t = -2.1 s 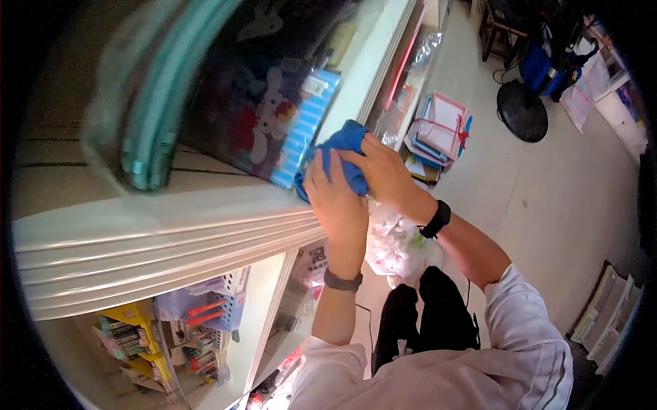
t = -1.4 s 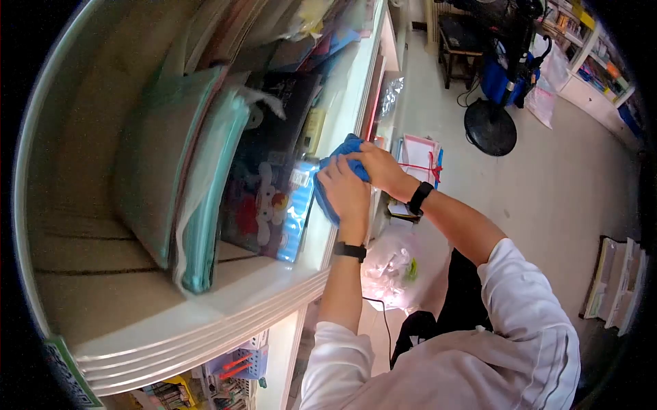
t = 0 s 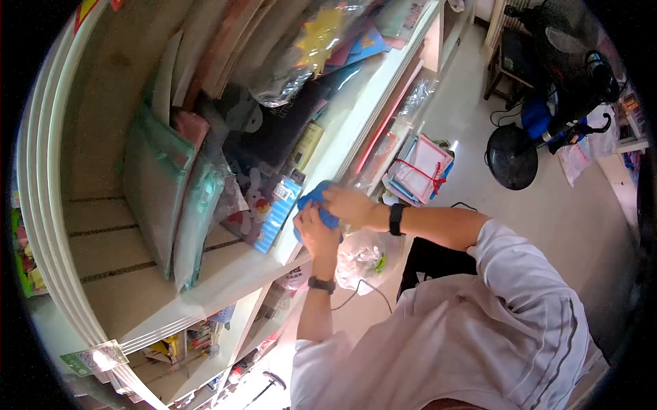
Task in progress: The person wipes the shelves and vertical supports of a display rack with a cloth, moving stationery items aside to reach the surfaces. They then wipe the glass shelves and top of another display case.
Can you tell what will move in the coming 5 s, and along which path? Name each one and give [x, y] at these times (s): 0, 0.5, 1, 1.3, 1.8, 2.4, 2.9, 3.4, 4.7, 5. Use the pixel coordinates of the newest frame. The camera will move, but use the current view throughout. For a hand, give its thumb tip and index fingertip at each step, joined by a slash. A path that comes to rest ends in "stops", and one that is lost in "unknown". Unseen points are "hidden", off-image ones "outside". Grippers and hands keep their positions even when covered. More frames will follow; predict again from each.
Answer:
blue cloth: [319, 206] [347, 157] [298, 240] [309, 228] [377, 117] [493, 84] hidden outside outside hidden
left hand: [331, 222]/[318, 204] [361, 176]/[349, 158] [306, 254]/[296, 241] [312, 238]/[305, 224] [377, 132]/[373, 111] [489, 86]/[483, 72] unknown
right hand: [337, 212]/[331, 208] [370, 159]/[361, 151] [315, 245]/[308, 239] [322, 231]/[317, 226] [389, 129]/[373, 114] [501, 86]/[487, 73] unknown

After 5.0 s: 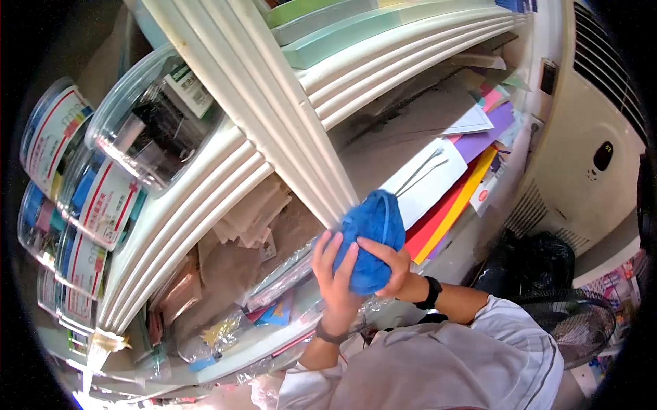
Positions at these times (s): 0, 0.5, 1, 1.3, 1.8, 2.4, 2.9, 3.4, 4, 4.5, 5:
blue cloth: [370, 241] [354, 152] [415, 86] [368, 116] [447, 71] [276, 116] outside hidden hidden hidden [137, 53]
left hand: [366, 258]/[353, 242] [343, 174]/[321, 142] [422, 99]/[447, 51] [350, 149]/[364, 85] [438, 92]/[465, 43] [237, 157]/[236, 61] unknown
right hand: [357, 279]/[357, 244] [339, 209]/[323, 140] [416, 96]/[430, 55] [362, 147]/[354, 79] [438, 91]/[450, 44] [301, 144]/[243, 59] unknown

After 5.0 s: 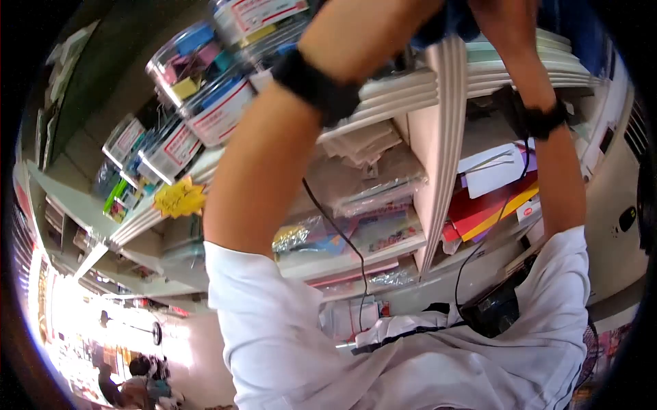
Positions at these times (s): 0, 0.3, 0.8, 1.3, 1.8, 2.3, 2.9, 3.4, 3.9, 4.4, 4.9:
blue cloth: [443, 20] [362, 102] [317, 127] [296, 170] [341, 268] [317, 270] [287, 276] [244, 286] [272, 281] [255, 282] [253, 284]
left hand: outside [328, 117]/[351, 72] [300, 145]/[303, 109] [283, 161]/[287, 129] [337, 277]/[333, 259] [311, 281]/[311, 264] [286, 285]/[286, 270] [244, 289]/[245, 280] [270, 290]/[268, 276] [250, 291]/[251, 278] [249, 291]/[247, 279]
right hand: outside [379, 115]/[352, 69] [330, 140]/[309, 109] [309, 152]/[291, 129] [346, 276]/[335, 259] [326, 275]/[313, 264] [296, 284]/[291, 273] [252, 289]/[250, 284] [278, 286]/[274, 278] [258, 289]/[255, 282] [261, 290]/[256, 279]

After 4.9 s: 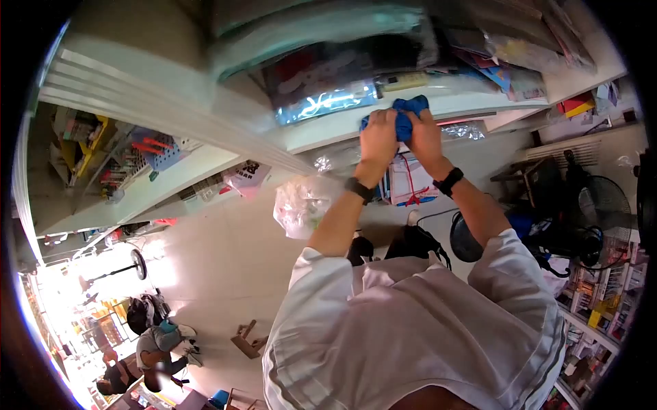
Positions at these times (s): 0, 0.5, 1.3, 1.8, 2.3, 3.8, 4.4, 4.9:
blue cloth: [400, 120] [327, 138] [345, 131] [404, 120] [358, 130] [228, 159] [133, 143] [167, 151]
left hand: [391, 135]/[394, 111] [322, 153]/[322, 128] [336, 148]/[336, 125] [393, 134]/[397, 112] [348, 145]/[348, 121] [215, 161]/[200, 146] [140, 141]/[96, 133] [163, 148]/[136, 134]
right hand: [406, 131]/[404, 111] [343, 144]/[331, 127] [355, 143]/[343, 125] [408, 132]/[404, 110] [366, 145]/[355, 117] [237, 160]/[218, 151] [151, 147]/[107, 130] [180, 155]/[148, 145]

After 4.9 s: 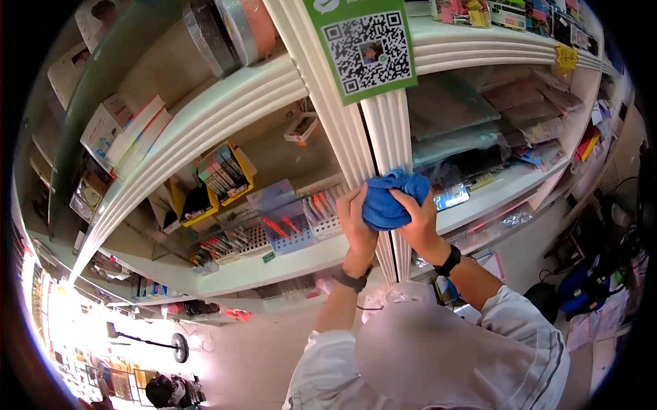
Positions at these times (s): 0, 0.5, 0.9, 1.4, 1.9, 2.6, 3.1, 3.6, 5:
blue cloth: [391, 200] [365, 172] [367, 201] [375, 226] [378, 244] [382, 228] [390, 235] [388, 199] [413, 221]
left hand: [373, 203]/[366, 183] [353, 176]/[339, 161] [361, 207]/[351, 198] [371, 230]/[361, 225] [368, 249]/[364, 242] [382, 235]/[369, 223] [386, 242]/[376, 228] [377, 210]/[365, 191] [403, 230]/[401, 218]
right hand: [393, 208]/[392, 187] [372, 181]/[356, 155] [373, 211]/[356, 185] [378, 232]/[364, 215] [377, 250]/[369, 236] [385, 238]/[373, 221] [391, 242]/[386, 229] [382, 207]/[383, 194] [407, 232]/[416, 208]

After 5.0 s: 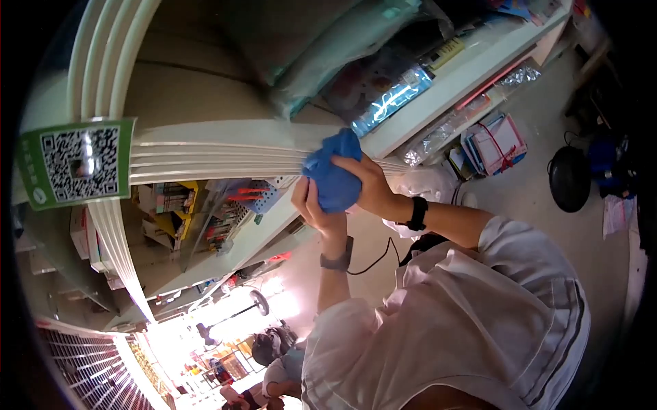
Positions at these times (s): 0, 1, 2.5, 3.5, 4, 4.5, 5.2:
blue cloth: [335, 171] [373, 171] [285, 211] [285, 219] [235, 261] [248, 253] [240, 257]
left hand: [329, 183]/[312, 179] [365, 185]/[358, 173] [283, 223]/[274, 210] [282, 227]/[274, 215] [236, 268]/[228, 260] [248, 258]/[239, 250] [242, 266]/[231, 258]
right hand: [335, 185]/[328, 157] [375, 177]/[372, 166] [297, 223]/[283, 209] [296, 229]/[287, 216] [244, 266]/[234, 258] [260, 261]/[250, 250] [251, 261]/[238, 253]

